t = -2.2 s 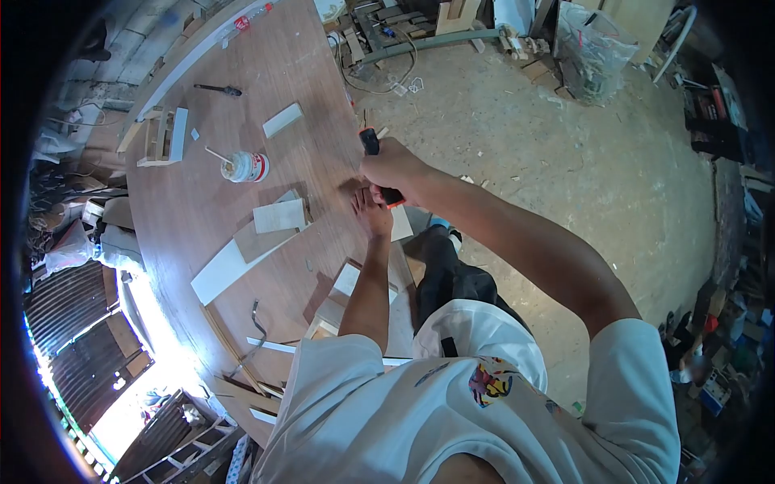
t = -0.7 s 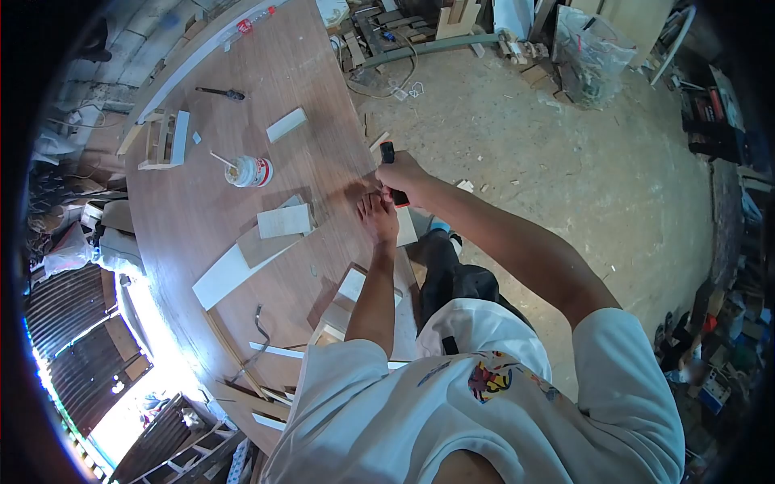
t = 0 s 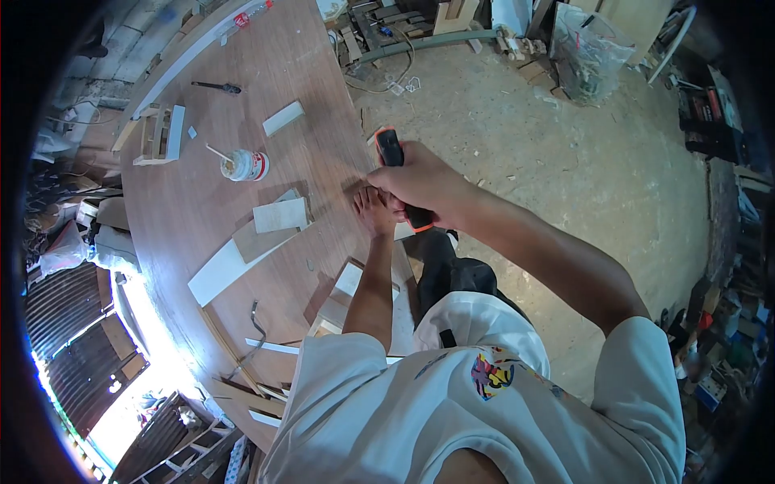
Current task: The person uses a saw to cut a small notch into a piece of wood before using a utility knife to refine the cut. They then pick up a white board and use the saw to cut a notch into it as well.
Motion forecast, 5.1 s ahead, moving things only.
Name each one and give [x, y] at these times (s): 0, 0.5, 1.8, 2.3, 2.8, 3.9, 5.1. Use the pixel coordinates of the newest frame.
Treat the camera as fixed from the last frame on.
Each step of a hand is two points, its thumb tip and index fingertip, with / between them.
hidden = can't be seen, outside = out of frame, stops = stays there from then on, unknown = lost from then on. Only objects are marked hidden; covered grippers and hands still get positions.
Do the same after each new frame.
hand saw with orange and black handle: [397, 169] [411, 181] [383, 167] [396, 175] [382, 165] [396, 152] [396, 172]
right hand: [372, 179]/[384, 177] [387, 185]/[392, 182] [378, 171]/[387, 162] [387, 189]/[390, 185] [373, 169]/[378, 167] [383, 152]/[385, 152] [381, 175]/[390, 174]

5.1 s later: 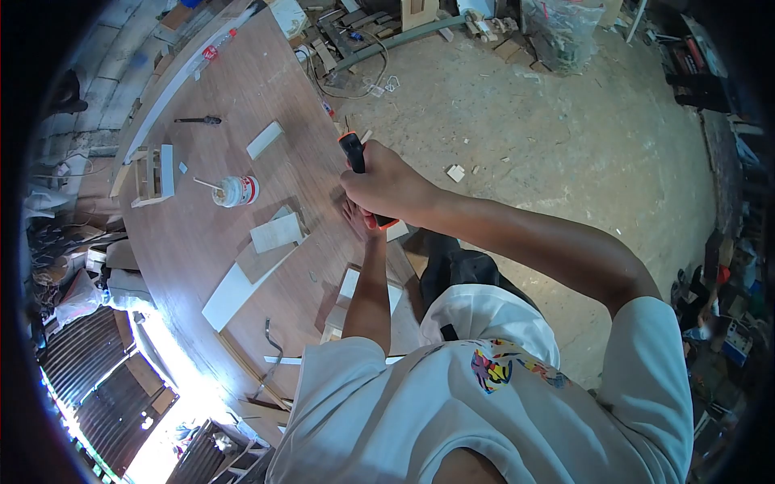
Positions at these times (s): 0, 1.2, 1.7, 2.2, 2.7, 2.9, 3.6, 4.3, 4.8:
hand saw with orange and black handle: [363, 174] [368, 162] [364, 156] [370, 161] [373, 164] [375, 177] [378, 168] [374, 171] [377, 176]
right hand: [349, 180]/[358, 177] [356, 163]/[359, 167] [351, 161]/[352, 161] [354, 159]/[356, 163] [362, 171]/[363, 172] [363, 180]/[364, 182] [366, 176]/[368, 171] [358, 171]/[364, 175] [359, 172]/[367, 170]

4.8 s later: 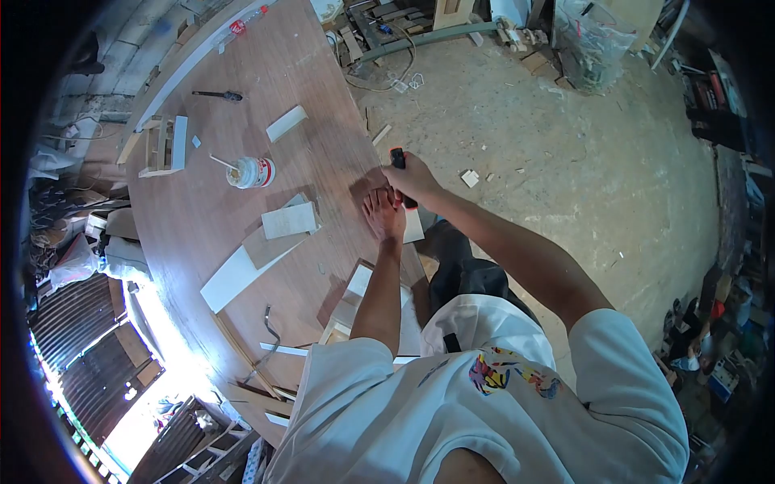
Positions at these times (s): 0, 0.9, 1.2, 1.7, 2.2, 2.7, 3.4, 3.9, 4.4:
hand saw with orange and black handle: [402, 175] [414, 197] [457, 176] [486, 203] [448, 206] [430, 213] [408, 213] [362, 153] [390, 166]
right hand: [385, 169]/[392, 168] [411, 235]/[416, 234] [452, 208]/[455, 201] [476, 216]/[480, 203] [444, 237]/[449, 224] [421, 253]/[419, 228] [385, 219]/[391, 216] [343, 161]/[345, 158] [378, 169]/[378, 171]

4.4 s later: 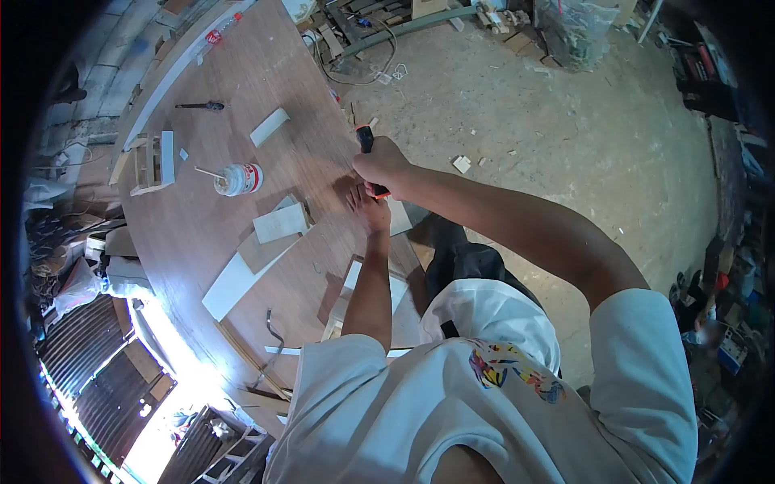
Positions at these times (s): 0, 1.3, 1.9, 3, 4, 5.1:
hand saw with orange and black handle: [372, 160] [376, 160] [380, 161] [371, 162] [384, 170] [381, 161]
right hand: [360, 164]/[360, 166] [364, 159]/[365, 161] [365, 170]/[366, 168] [359, 171]/[359, 170] [372, 177]/[373, 171] [367, 171]/[368, 165]

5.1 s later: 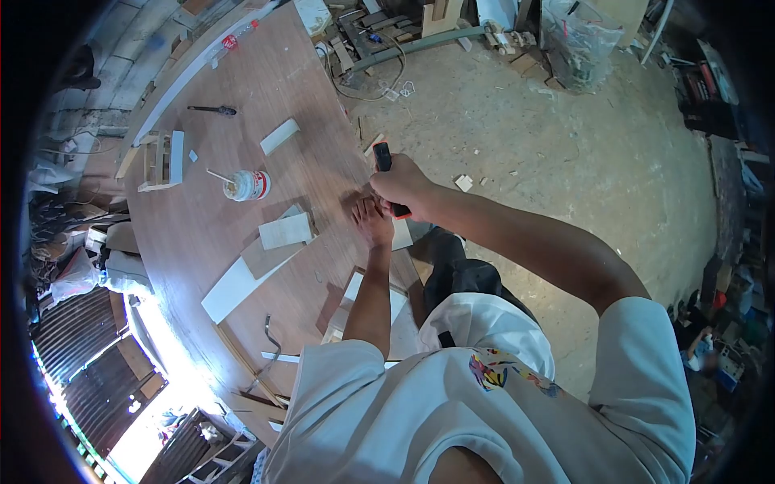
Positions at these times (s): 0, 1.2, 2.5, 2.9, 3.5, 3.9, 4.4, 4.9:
hand saw with orange and black handle: [389, 177] [380, 168] [383, 166] [372, 177] [381, 169] [365, 173] [386, 183] [376, 180]
right hand: [375, 185]/[376, 179] [368, 174]/[368, 170] [370, 168]/[371, 167] [362, 188]/[361, 183] [364, 164]/[367, 165] [356, 177]/[357, 178] [369, 189]/[369, 184] [366, 181]/[368, 180]

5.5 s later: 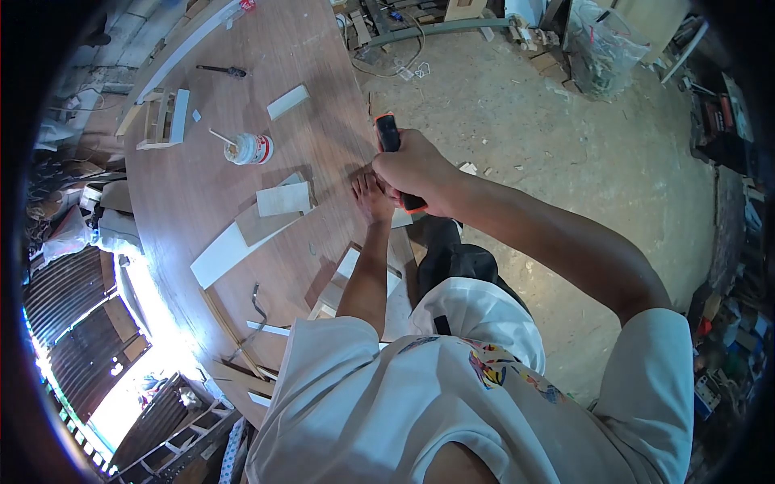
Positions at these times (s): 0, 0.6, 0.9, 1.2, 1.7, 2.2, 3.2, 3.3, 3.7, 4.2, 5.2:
hand saw with orange and black handle: [396, 157] [385, 157] [390, 148] [405, 163] [387, 149] [387, 151] [379, 149] [383, 147] [399, 157] [384, 154] [402, 162]
right hand: [385, 170]/[385, 163] [375, 152]/[376, 152] [375, 153]/[377, 150] [388, 173]/[391, 163] [373, 147]/[373, 151] [371, 160]/[370, 159] [369, 151]/[368, 149] [369, 150]/[369, 147] [388, 165]/[388, 160] [375, 153]/[374, 152] [390, 165]/[389, 163]

